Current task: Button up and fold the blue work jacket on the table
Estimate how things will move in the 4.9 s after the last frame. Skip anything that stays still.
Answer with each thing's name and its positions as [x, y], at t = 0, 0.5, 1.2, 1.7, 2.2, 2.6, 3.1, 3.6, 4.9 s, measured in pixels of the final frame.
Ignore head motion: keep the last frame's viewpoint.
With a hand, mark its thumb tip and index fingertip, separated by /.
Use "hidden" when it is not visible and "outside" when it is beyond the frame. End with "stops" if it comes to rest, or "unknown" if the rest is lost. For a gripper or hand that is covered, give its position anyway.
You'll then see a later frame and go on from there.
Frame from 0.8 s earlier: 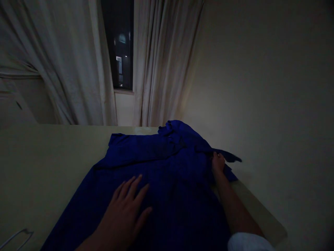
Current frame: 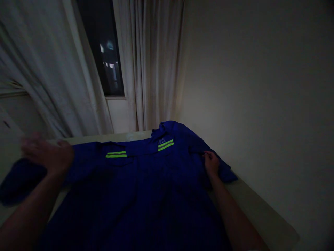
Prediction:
blue work jacket: [141, 188] [147, 179] [144, 176] [141, 176] [138, 184] [143, 195] [140, 203] [140, 205] [144, 191]
left hand: [80, 140]/[87, 138] [131, 139]/[132, 139] [135, 151]/[137, 144] [136, 151]/[137, 144] [135, 150]/[136, 146] [141, 177]/[143, 162] outside outside [138, 172]/[140, 162]
right hand: [206, 152]/[204, 151] [205, 153]/[203, 152] [150, 149]/[155, 152] [140, 144]/[142, 147] [139, 152]/[140, 147] outside outside outside [142, 149]/[145, 147]

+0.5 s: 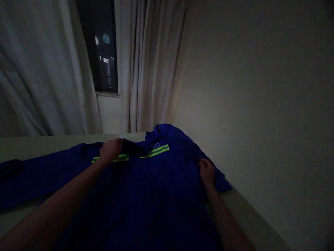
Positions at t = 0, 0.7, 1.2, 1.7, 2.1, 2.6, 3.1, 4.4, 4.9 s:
blue work jacket: [138, 188] [134, 185] [131, 184] [127, 195] [134, 211] [129, 222] [130, 224] [133, 203] [132, 211]
left hand: [123, 142]/[124, 142] [126, 155]/[128, 148] [127, 155]/[129, 148] [126, 154]/[127, 149] [131, 188]/[135, 170] outside outside [128, 181]/[131, 169] [129, 181]/[131, 167]
right hand: [201, 161]/[198, 160] [144, 155]/[149, 158] [132, 148]/[134, 151] [131, 158]/[132, 152] outside unknown

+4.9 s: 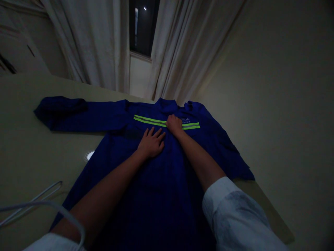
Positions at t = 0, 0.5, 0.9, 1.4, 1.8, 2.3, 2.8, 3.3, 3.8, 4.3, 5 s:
blue work jacket: [162, 164] [162, 163] [166, 165] [170, 168] [173, 175] [187, 181] [187, 181] [187, 182] [186, 181] [185, 180] [181, 176]
left hand: [164, 142]/[165, 132] [164, 142]/[165, 133] [164, 142]/[165, 133] [165, 143]/[165, 133] [165, 143]/[167, 136] outside outside outside outside outside outside
right hand: [168, 121]/[170, 119] [170, 124]/[169, 124] [169, 138]/[170, 137] [183, 205]/[186, 209] outside outside outside outside outside outside outside

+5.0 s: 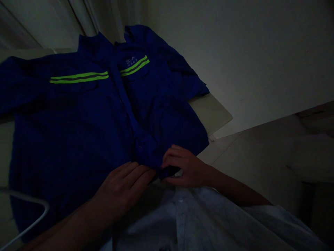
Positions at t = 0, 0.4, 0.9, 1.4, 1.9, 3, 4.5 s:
blue work jacket: [123, 114] [122, 114] [122, 113] [122, 114] [121, 117] [112, 120] [116, 120]
left hand: [148, 180]/[156, 174] [149, 178]/[156, 175] [144, 183]/[153, 177] [143, 187]/[152, 180] [147, 204]/[156, 195] [153, 198]/[160, 192] [151, 178]/[151, 171]
right hand: [162, 181]/[161, 170] [160, 177]/[162, 172] [160, 174]/[158, 170] [158, 175]/[160, 178] [153, 187]/[149, 179] [154, 176]/[152, 172] [105, 78]/[100, 67]

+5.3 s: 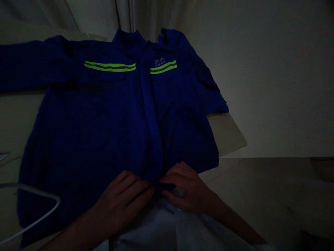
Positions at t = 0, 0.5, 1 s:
right hand: [162, 194]/[159, 184] [161, 190]/[156, 189] [162, 195]/[155, 191]

